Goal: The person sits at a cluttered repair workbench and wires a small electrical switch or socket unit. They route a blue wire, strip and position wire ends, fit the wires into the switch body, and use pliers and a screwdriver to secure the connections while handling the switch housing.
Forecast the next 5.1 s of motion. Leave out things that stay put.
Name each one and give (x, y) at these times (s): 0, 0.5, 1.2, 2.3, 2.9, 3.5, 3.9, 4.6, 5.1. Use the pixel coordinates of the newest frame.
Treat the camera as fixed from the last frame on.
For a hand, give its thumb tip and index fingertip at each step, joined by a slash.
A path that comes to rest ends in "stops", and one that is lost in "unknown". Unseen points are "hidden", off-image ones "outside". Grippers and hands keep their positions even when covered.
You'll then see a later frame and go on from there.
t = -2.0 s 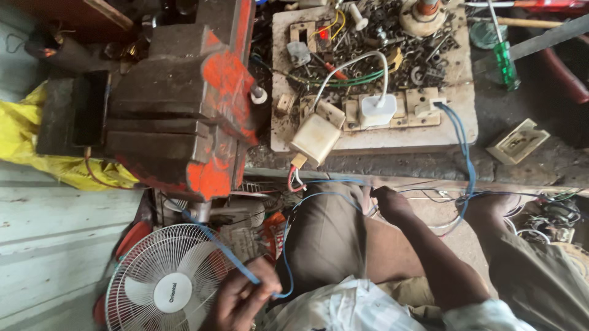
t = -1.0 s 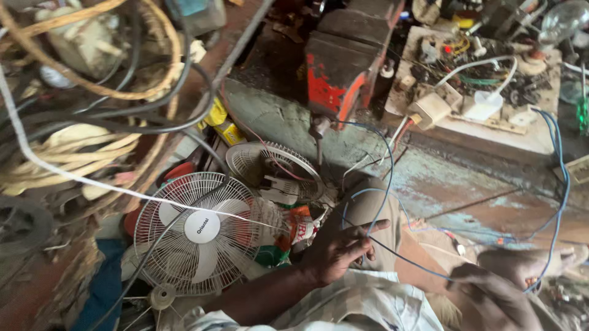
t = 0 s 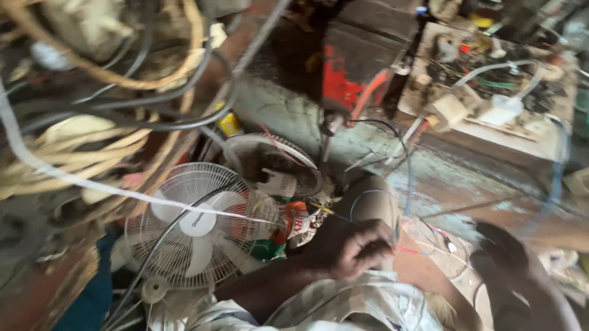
blue test lead wires: (552, 193) (574, 220) (531, 229) (409, 206) (405, 208) (388, 148) stops
cream plug adapter with red and white leads: (447, 110) (447, 110) (447, 110) (445, 108) (456, 102) (456, 103) (457, 97) (473, 104) (464, 95)
left hand: (390, 256)/(385, 253) (459, 328)/(448, 313) (457, 249)/(476, 234) (321, 209)/(308, 206) (319, 206)/(301, 201) (417, 161)/(412, 119) (440, 131)/(433, 79) (440, 125)/(453, 77) (403, 183)/(413, 127)
right hand: (477, 248)/(472, 230) (426, 238)/(369, 213) (489, 293)/(481, 284) (434, 139)/(445, 112) (473, 117)/(479, 91) (477, 118)/(476, 90) (474, 116)/(478, 98) (478, 123)/(503, 71) (476, 116)/(519, 60)

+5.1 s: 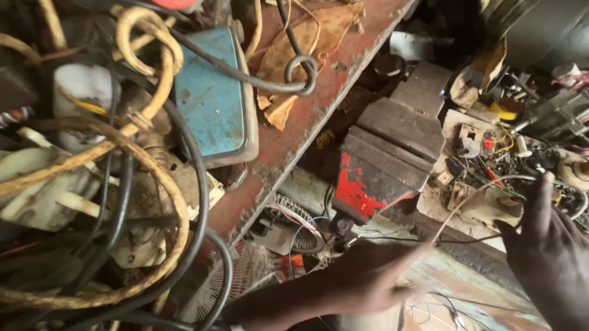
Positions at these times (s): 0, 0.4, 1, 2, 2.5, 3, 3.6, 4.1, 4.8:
blue test lead wires: (428, 299) (428, 299) (428, 299) (428, 299) outside outside outside outside outside
left hand: (419, 298)/(433, 235) (309, 241)/(310, 225) (309, 215)/(307, 197) (278, 300)/(282, 280) (304, 266)/(309, 276) (324, 322)/(334, 324) outside outside outside
right hand: (500, 218)/(553, 173) (501, 246)/(559, 210) (490, 273)/(537, 234) outside outside outside outside outside outside/(441, 328)

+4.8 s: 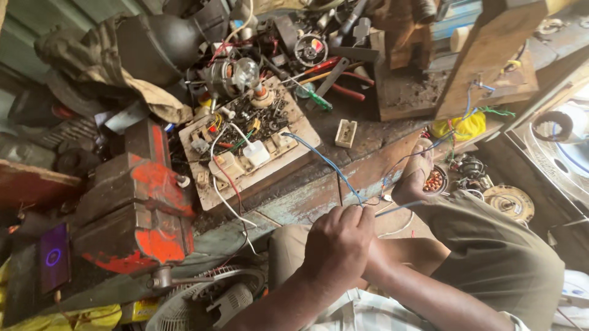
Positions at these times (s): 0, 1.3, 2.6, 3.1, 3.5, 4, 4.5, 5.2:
cream switch housing: (346, 133) (346, 133) (353, 167) (308, 197) (299, 183) (294, 188) (303, 204) (323, 225)
blue test lead wires: (352, 188) (339, 178) (352, 191) (345, 181) (344, 180) (344, 180) (352, 180) (350, 178)
left hand: (368, 227)/(369, 202) (402, 208)/(400, 202) (344, 182)/(346, 157) (314, 197)/(285, 168) (303, 175)/(274, 147) (301, 178)/(270, 144) (292, 208)/(294, 188) (316, 230)/(315, 202)
right hand: (343, 240)/(341, 232) (398, 194)/(394, 181) (403, 187)/(400, 176) (381, 208)/(375, 198) (384, 212)/(379, 200) (380, 214)/(373, 204) (373, 225)/(366, 214) (367, 241)/(359, 229)

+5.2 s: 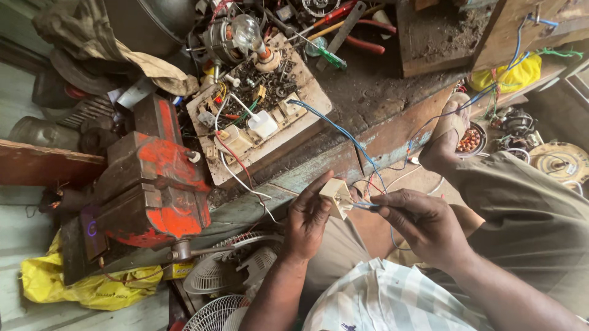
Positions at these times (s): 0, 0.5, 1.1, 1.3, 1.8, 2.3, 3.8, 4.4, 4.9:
left hand: (329, 202)/(328, 173) (336, 208)/(333, 177) (334, 208)/(329, 193) (333, 209)/(330, 195) (337, 215)/(330, 198) (338, 222)/(330, 192) (341, 210)/(338, 189) (338, 217)/(324, 191) (339, 217)/(327, 194)
right hand: (383, 213)/(375, 202) (380, 212)/(372, 200) (380, 219)/(369, 205) (380, 221)/(368, 207) (382, 223)/(368, 208) (377, 219)/(367, 204) (376, 214)/(371, 205) (369, 216)/(362, 205) (370, 216)/(364, 206)

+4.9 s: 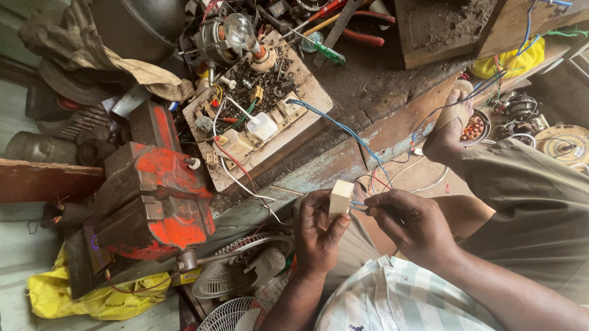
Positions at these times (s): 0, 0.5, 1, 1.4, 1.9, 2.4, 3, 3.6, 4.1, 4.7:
left hand: (346, 218)/(333, 194) (351, 221)/(342, 200) (345, 222)/(330, 200) (344, 221)/(334, 208) (344, 220)/(330, 200) (344, 221)/(331, 200) (351, 221)/(343, 201) (348, 225)/(332, 206) (347, 225)/(340, 210) (347, 226)/(334, 204)

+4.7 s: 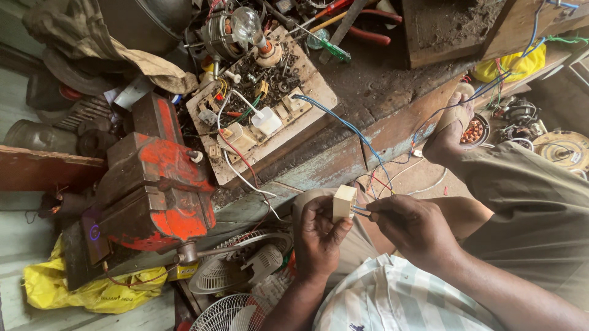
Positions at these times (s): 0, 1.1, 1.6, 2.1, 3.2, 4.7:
cream switch housing: (344, 202) (349, 205) (347, 203) (348, 205) (356, 210) (348, 201)
left hand: (348, 223)/(336, 201) (353, 224)/(331, 198) (350, 223)/(339, 207) (351, 225)/(335, 205) (358, 225)/(349, 205) (346, 215)/(333, 196)
right hand: (380, 221)/(372, 209) (384, 220)/(375, 209) (384, 221)/(374, 209) (386, 223)/(375, 210) (392, 222)/(384, 211) (380, 219)/(373, 206)

